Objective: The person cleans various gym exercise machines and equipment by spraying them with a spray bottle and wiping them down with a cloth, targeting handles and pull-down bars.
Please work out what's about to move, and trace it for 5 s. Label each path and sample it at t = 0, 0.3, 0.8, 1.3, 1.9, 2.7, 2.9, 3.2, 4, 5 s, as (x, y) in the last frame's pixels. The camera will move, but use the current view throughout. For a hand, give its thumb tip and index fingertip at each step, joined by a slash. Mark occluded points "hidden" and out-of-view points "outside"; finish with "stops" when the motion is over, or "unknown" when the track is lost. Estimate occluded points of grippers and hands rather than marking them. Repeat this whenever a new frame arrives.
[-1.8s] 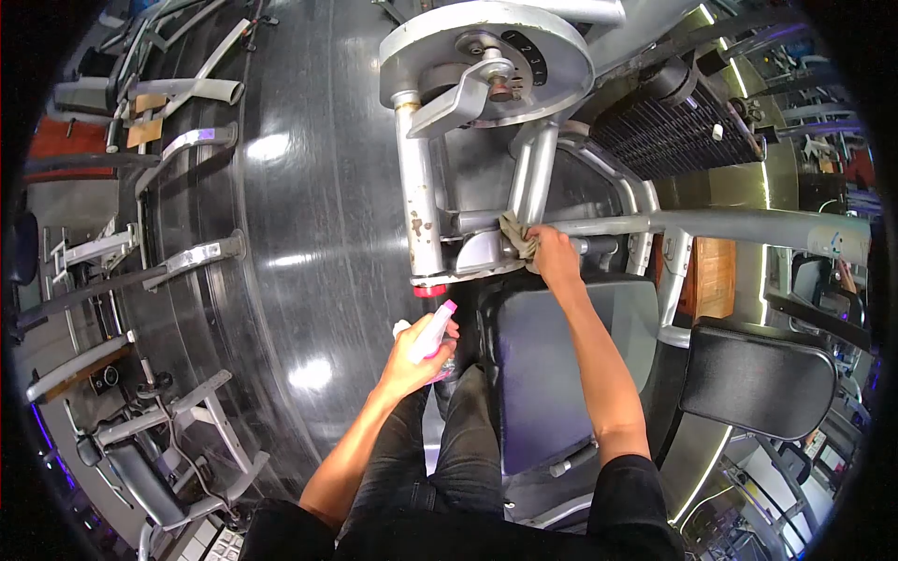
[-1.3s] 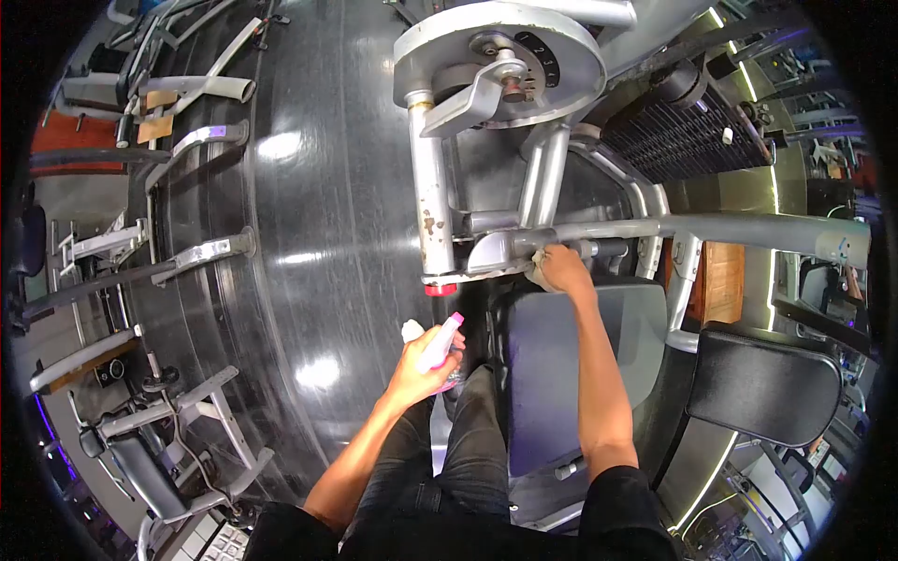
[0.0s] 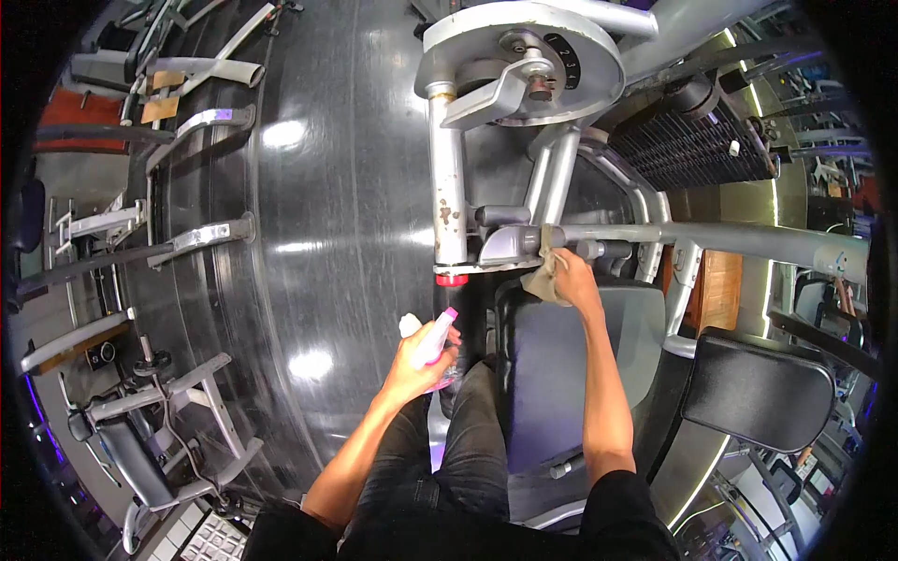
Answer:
spray bottle with pink nozzle: (435, 344) (438, 339) (424, 350) (397, 342) (394, 347) (374, 351) (393, 353) (431, 342) (450, 325) (467, 336)
beige cleaning cloth: (544, 273) (504, 241) (496, 250) (416, 171) (422, 182) (477, 278) (424, 270) (526, 225) (493, 193) (602, 221)
left hand: (453, 352)/(454, 335) (454, 349)/(458, 324) (442, 356)/(442, 338) (416, 347)/(414, 332) (410, 353)/(407, 337) (394, 358)/(392, 343) (410, 358)/(408, 344) (448, 353)/(450, 335) (468, 333)/(470, 317) (482, 347)/(486, 331)
right hand: (558, 260)/(554, 250) (535, 256)/(516, 244) (516, 255)/(503, 250) (430, 175)/(418, 165) (433, 210)/(427, 186) (425, 296)/(422, 282) (455, 280)/(445, 261) (539, 242)/(537, 231) (497, 194)/(496, 189) (614, 237)/(616, 230)

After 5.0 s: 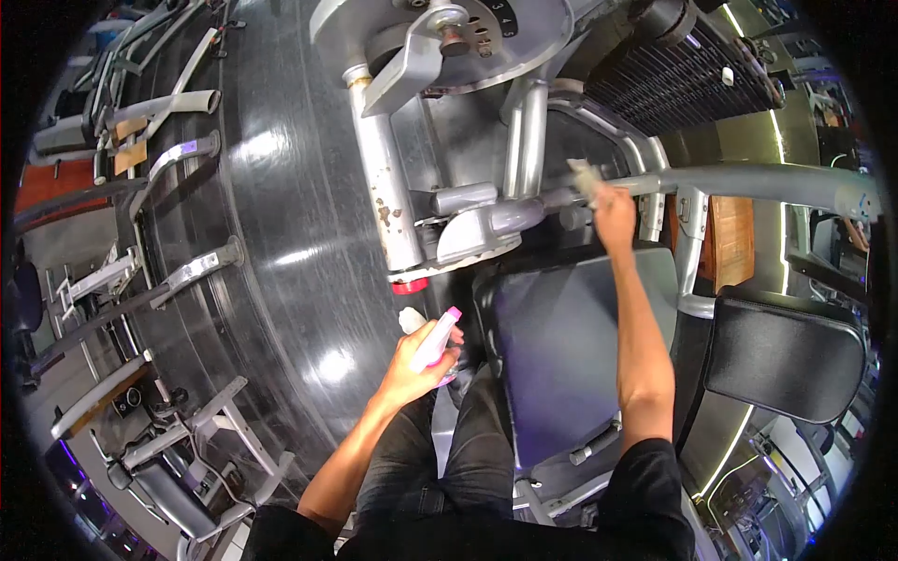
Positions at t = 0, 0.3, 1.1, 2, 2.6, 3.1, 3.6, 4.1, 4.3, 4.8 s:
spray bottle with pink nozzle: (436, 345) (472, 342) (493, 336) (483, 349) (450, 371) (471, 339) (498, 136) (468, 138) (477, 144) (484, 152)
beige cleaning cloth: (586, 181) (603, 177) (557, 198) (559, 215) (591, 226) (611, 176) (555, 125) (535, 93) (530, 104) (552, 55)
left hand: (455, 355)/(458, 337) (489, 353)/(492, 336) (507, 346)/(516, 323) (500, 358)/(510, 333) (465, 380)/(471, 355) (496, 351)/(507, 309) (524, 133)/(527, 122) (491, 138)/(491, 134) (498, 146)/(498, 138) (501, 151)/(510, 138)
right hand: (603, 198)/(604, 190) (611, 206)/(608, 193) (583, 206)/(574, 192) (561, 193)/(563, 187) (586, 234)/(597, 216) (634, 171)/(625, 159) (559, 123)/(559, 114) (532, 99)/(531, 91) (530, 120)/(527, 98) (551, 73)/(552, 38)

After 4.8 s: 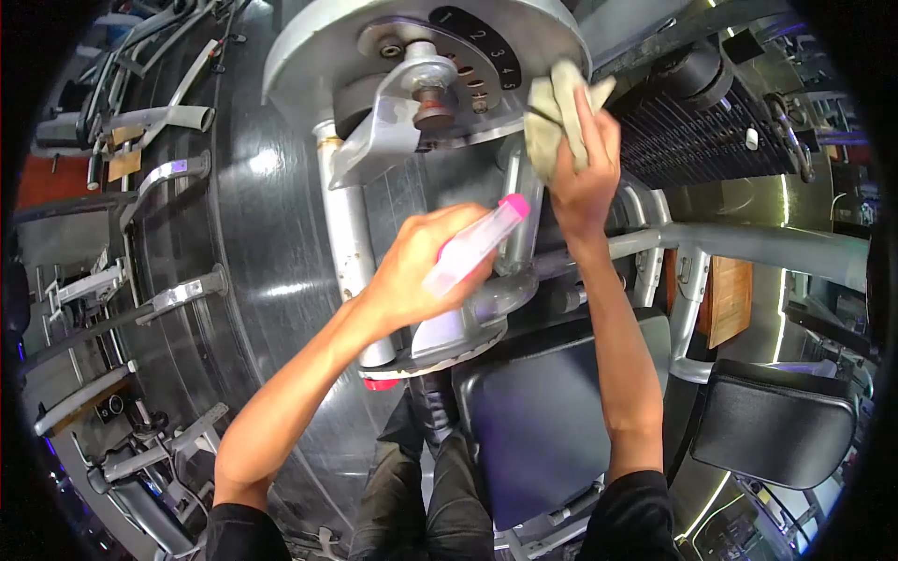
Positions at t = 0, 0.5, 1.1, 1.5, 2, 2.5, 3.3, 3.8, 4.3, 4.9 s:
spray bottle with pink nozzle: (466, 255) (405, 335) (299, 442) (289, 440) (284, 443) (270, 450) (334, 473) (400, 506) (303, 496) (264, 485)
beige cleaning cloth: (560, 119) (536, 108) outside (241, 94) outside outside (506, 255) (545, 306) (473, 336) (456, 339)
left hand: (486, 253)/(499, 238) (440, 323)/(450, 304) (336, 426)/(329, 417) (324, 435)/(317, 419) (324, 446)/(317, 424) (307, 452)/(298, 434) (372, 475)/(373, 460) (433, 507)/(439, 496) (329, 502)/(325, 490) (276, 487)/(272, 474)
right hand: (557, 142)/(562, 98) (514, 132)/(527, 98) outside (260, 112)/(261, 109) (549, 37)/outside outside (521, 281)/(509, 251) (552, 344)/(545, 317) (487, 349)/(474, 330) (454, 336)/(447, 322)

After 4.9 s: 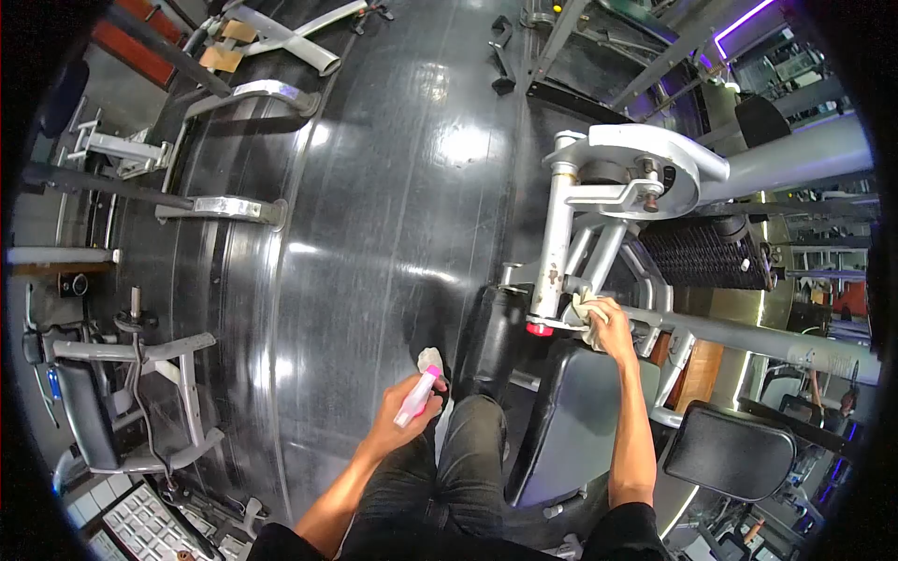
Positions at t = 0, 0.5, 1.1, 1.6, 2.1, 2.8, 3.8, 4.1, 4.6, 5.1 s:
spray bottle with pink nozzle: (418, 397) (415, 404) (376, 376) (348, 318) (283, 307) (209, 402) (252, 393) (263, 394) stops
beige cleaning cloth: (589, 317) (581, 297) (581, 308) (586, 314) (423, 284) (238, 357) (264, 373) (274, 370) stops
left hand: (439, 399)/(439, 385) (435, 407)/(436, 394) (398, 381)/(399, 369) (372, 328)/(373, 313) (308, 317)/(303, 305) (224, 400)/(216, 395) (258, 386)/(253, 390) (270, 384)/(263, 391) (284, 399)/(284, 398) (230, 431)/(234, 422)
right hand: (590, 315)/(586, 306) (590, 295)/(585, 288) (590, 308)/(590, 297) (592, 327)/(594, 317) (437, 281)/(438, 269) (231, 346)/(233, 339) (264, 374)/(264, 369) (275, 375)/(275, 368) (274, 383)/(278, 383) (225, 371)/(231, 368)

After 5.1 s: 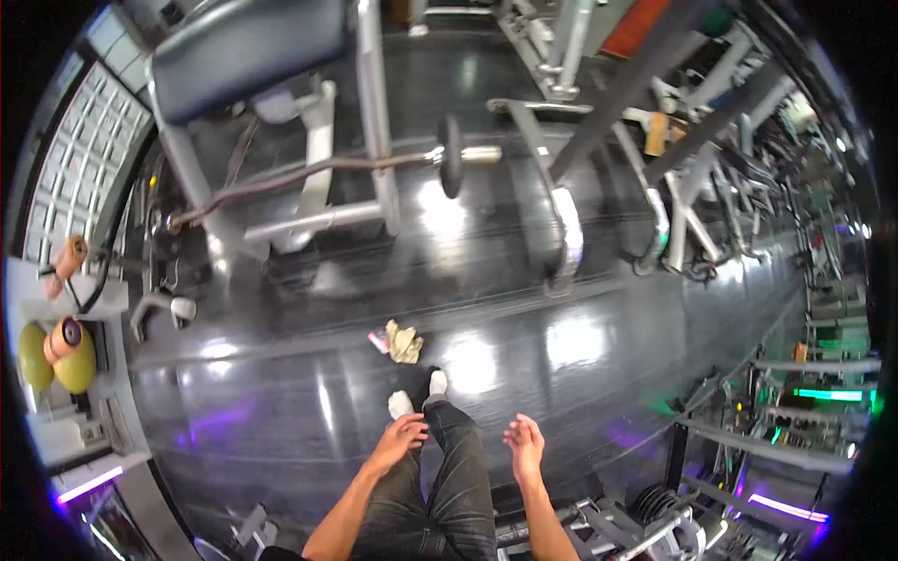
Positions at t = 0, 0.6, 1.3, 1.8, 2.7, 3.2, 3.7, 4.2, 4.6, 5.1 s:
black angled pull-down bar: (697, 384) (697, 384) (697, 384) (697, 384) (697, 384) (697, 384) (697, 384) (696, 382) (707, 380) (729, 379)
left hand: (419, 427)/(423, 417) (629, 449)/(626, 436) (745, 387)/(741, 395) (771, 370)/(766, 374) (767, 360)/(762, 362) (740, 363)/(737, 362) (702, 377)/(701, 376) (700, 384)/(698, 381) (710, 381)/(708, 377) (733, 384)/(729, 382)
right hand: (521, 422)/(515, 416) (661, 504)/(657, 493) (737, 454)/(731, 459) (741, 438)/(740, 434) (750, 411)/(748, 410) (720, 399)/(720, 404) (699, 391)/(700, 398) (690, 389)/(691, 390) (703, 385)/(702, 386) (727, 383)/(722, 384)

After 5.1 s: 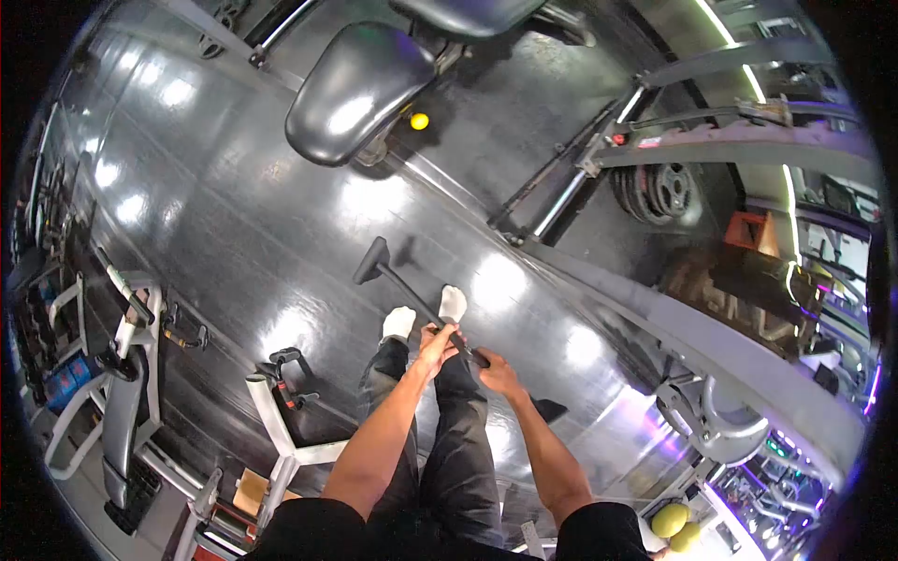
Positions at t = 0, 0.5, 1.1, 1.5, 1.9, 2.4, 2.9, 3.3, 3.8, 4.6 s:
black angled pull-down bar: (452, 338) (473, 412) (524, 452) (556, 462) (592, 448) (615, 410) (644, 349) (656, 305) (645, 268) (643, 243)
left hand: (455, 324)/(453, 325) (477, 380)/(469, 390) (538, 446)/(517, 450) (556, 484)/(546, 469) (585, 457)/(578, 455) (615, 426)/(610, 420) (651, 368)/(644, 362) (639, 372)/(628, 359) (619, 338)/(616, 328) (605, 299)/(610, 292)
right hand: (479, 369)/(475, 354) (464, 449)/(472, 432) (497, 477)/(492, 475) (536, 478)/(545, 464) (564, 492)/(589, 472) (586, 482)/(578, 477) (626, 410)/(620, 412) (645, 351)/(642, 353) (632, 307)/(631, 310) (626, 277)/(629, 281)

